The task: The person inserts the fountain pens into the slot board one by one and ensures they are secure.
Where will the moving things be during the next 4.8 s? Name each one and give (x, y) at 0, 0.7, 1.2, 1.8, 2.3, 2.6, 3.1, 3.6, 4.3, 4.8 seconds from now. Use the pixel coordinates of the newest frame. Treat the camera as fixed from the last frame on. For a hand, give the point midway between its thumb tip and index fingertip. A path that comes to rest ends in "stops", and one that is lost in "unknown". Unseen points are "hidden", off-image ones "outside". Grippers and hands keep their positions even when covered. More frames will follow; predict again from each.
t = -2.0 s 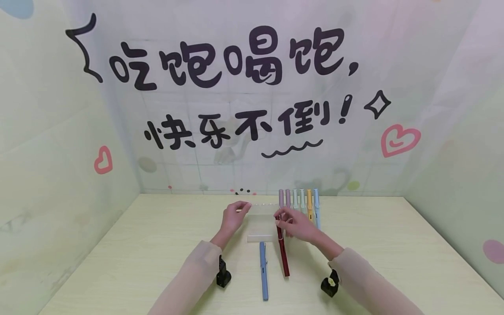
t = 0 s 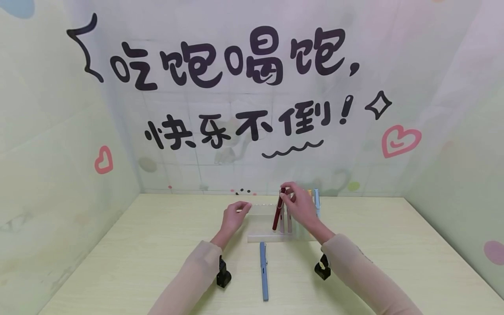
right hand: (274, 191) (270, 195) (268, 195) (267, 194) (267, 193) (268, 193) (267, 193) (267, 193) (262, 227) (256, 244)

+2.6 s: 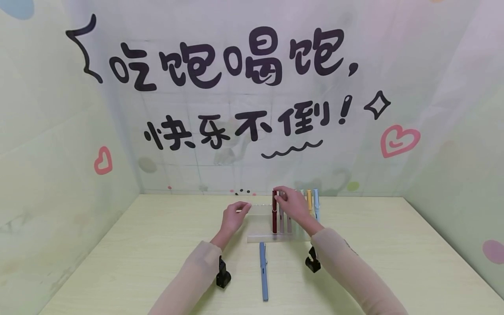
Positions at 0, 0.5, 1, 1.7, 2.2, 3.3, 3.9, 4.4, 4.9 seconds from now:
steel blue fountain pen: (264, 271) (264, 271) (264, 271) (264, 271) (264, 271) (265, 273) (273, 272) (277, 268) (278, 268)
right hand: (267, 193) (267, 193) (267, 194) (262, 227) (256, 244) (251, 252) (254, 248) stops

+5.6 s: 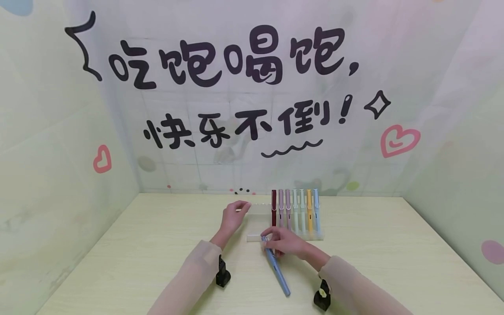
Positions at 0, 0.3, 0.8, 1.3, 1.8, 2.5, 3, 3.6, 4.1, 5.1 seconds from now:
steel blue fountain pen: (275, 265) (276, 261) (274, 241) (272, 219) (272, 209) (269, 209) (268, 211) stops
right hand: (255, 241) (257, 237) (260, 216) (261, 196) (264, 188) (261, 190) stops

